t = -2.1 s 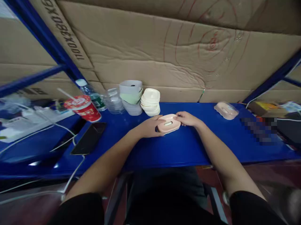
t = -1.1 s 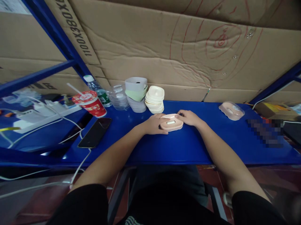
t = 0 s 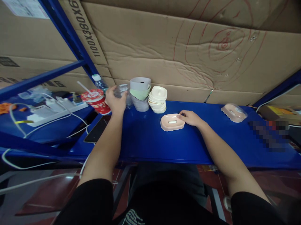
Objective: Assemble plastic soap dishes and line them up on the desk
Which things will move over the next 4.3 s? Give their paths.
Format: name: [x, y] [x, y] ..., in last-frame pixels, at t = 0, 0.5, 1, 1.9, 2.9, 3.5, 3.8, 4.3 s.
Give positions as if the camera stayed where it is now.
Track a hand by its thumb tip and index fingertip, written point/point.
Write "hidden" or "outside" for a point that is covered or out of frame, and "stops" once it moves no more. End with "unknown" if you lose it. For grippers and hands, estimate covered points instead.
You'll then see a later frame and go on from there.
pink soap dish tray: [173, 122] [173, 122] [173, 122] [173, 122] [172, 120] [213, 106] [216, 108] [219, 110]
clear plastic lid: [121, 91] [114, 75] [174, 118] [173, 118] [173, 117] [213, 104] [216, 105] [220, 107]
left hand: [126, 93]/[117, 87] [117, 85]/[106, 77] [172, 127]/[172, 117] [166, 128]/[169, 116] [164, 123]/[166, 113] [164, 124]/[166, 117] [165, 121]/[167, 116] [148, 99]/[146, 95]
right hand: [177, 116]/[179, 117] [177, 116]/[179, 117] [183, 106]/[181, 113] [177, 114]/[178, 115] [175, 126]/[171, 115] [202, 108]/[209, 108] [211, 109]/[216, 106] [202, 105]/[202, 102]

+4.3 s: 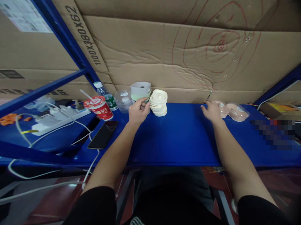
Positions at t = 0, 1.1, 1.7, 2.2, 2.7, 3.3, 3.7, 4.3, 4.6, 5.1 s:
cream soap dish base: [159, 96] [159, 96] [159, 96] [167, 96] [177, 123] [173, 126] [176, 128] [176, 128] hidden hidden
grey soap dish tray: [141, 88] [141, 88] [141, 88] [141, 88] [141, 88] [143, 89] [153, 89] [172, 123] stops
left hand: [149, 103]/[147, 99] [159, 106]/[158, 99] [157, 106]/[157, 102] [164, 112]/[162, 110] [167, 127]/[169, 127] [147, 95]/[136, 84] [152, 104]/[145, 97] [163, 131]/[164, 123] [163, 130]/[166, 122] [131, 95]/[131, 96]
right hand: [202, 106]/[202, 103] [188, 115]/[185, 111] [188, 114]/[185, 111] [188, 114]/[185, 111] [185, 118]/[181, 114] [178, 122]/[176, 120] [179, 116]/[179, 112] [178, 117]/[176, 116] stops

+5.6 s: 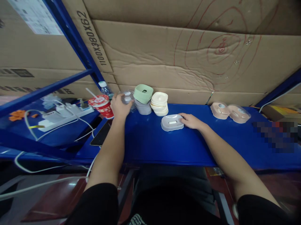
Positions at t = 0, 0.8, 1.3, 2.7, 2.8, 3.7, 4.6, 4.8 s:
clear plastic lid: [126, 98] [160, 95] [175, 120] [173, 118] [173, 118] [174, 117] stops
left hand: [133, 101]/[125, 95] [156, 108]/[149, 95] [169, 132]/[171, 118] [167, 129]/[170, 115] [168, 129]/[171, 115] [168, 125]/[170, 114] stops
right hand: [180, 119]/[177, 116] [179, 119]/[176, 116] [180, 115]/[179, 117] [178, 115]/[177, 114] [179, 114]/[178, 113] [180, 113]/[178, 109] [177, 117]/[177, 109] [176, 120]/[177, 108]

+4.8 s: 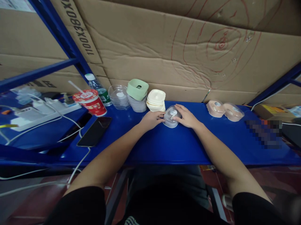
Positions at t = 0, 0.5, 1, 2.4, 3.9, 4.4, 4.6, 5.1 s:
grey soap dish tray: [171, 118] [171, 118] [182, 112] [202, 108] stops
clear plastic lid: [172, 114] [172, 114] [183, 109] [203, 105] stops
cream soap dish base: [156, 97] [156, 97] [156, 97] [152, 96] [172, 128] stops
green soap dish tray: [138, 88] [138, 88] [138, 88] [138, 88] [138, 88] [135, 80] [157, 92] [169, 121]
left hand: [164, 121]/[167, 114] [164, 122]/[166, 114] [166, 127]/[168, 119] [152, 106]/[152, 101] [143, 96]/[134, 85] [138, 95]/[127, 89] [152, 107]/[143, 97] [161, 131]/[160, 120]
right hand: [172, 119]/[173, 106] [172, 119]/[173, 104] [184, 109]/[184, 102] [177, 116]/[176, 111] [174, 116]/[173, 113] [171, 119]/[169, 115] [175, 110]/[172, 111] [174, 115]/[176, 118]

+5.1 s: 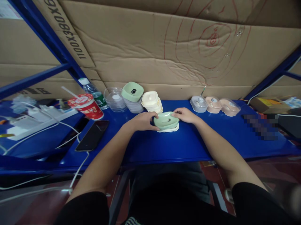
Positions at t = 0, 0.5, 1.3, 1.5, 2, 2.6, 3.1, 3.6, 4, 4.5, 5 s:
green soap dish tray: [166, 121] [166, 121] [165, 121] [165, 121] [165, 121] [165, 121] [165, 121] [166, 124] [167, 123] [167, 122] [184, 106]
clear plastic lid: hidden hidden hidden [114, 94] [116, 99] [125, 75] [166, 116] [166, 118] [166, 118] [167, 118] [185, 103]
left hand: [159, 131]/[158, 120] [157, 128]/[159, 118] [114, 97]/[114, 95] [121, 104]/[120, 102] [120, 103]/[119, 99] [115, 87]/[111, 90] [158, 110]/[159, 110] [161, 116]/[158, 120] [160, 117]/[159, 121] [160, 115]/[158, 120] [155, 110]/[153, 103]
right hand: [171, 114]/[173, 117] [170, 119]/[168, 116] [170, 118]/[168, 116] [170, 118]/[168, 116] [169, 118]/[169, 116] [173, 109]/[173, 104] [171, 108]/[177, 118] [170, 111]/[177, 122] [169, 112]/[175, 119] [167, 126]/[164, 115] [183, 109]/[186, 100]

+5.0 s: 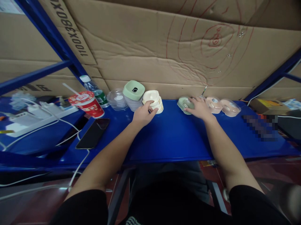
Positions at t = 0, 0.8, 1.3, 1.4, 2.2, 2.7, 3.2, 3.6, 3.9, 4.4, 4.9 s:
cream soap dish base: [151, 97] [151, 95] [152, 97] [152, 96] [151, 96] [155, 94] [167, 113] [164, 125] stops
green soap dish tray: [134, 90] [134, 90] [134, 90] [134, 90] [134, 90] [134, 90] [134, 90] [134, 90] [134, 90] [133, 88] [166, 111]
left hand: [157, 109]/[154, 102] [153, 108]/[151, 104] [153, 107]/[150, 104] [153, 107]/[150, 104] [152, 108]/[152, 105] [152, 107]/[152, 103] [154, 119]/[158, 119] [153, 125]/[154, 127] [143, 100]/[141, 98] [136, 98]/[125, 91] [160, 122]/[156, 111]
right hand: [184, 109]/[187, 99] [173, 117]/[172, 109] [172, 118]/[172, 110] [171, 118]/[170, 111] [167, 121]/[165, 118] [166, 121]/[164, 118] [172, 107]/[173, 114] [170, 121]/[179, 127] [171, 121]/[178, 126] [170, 120]/[179, 125] [177, 107]/[176, 114]

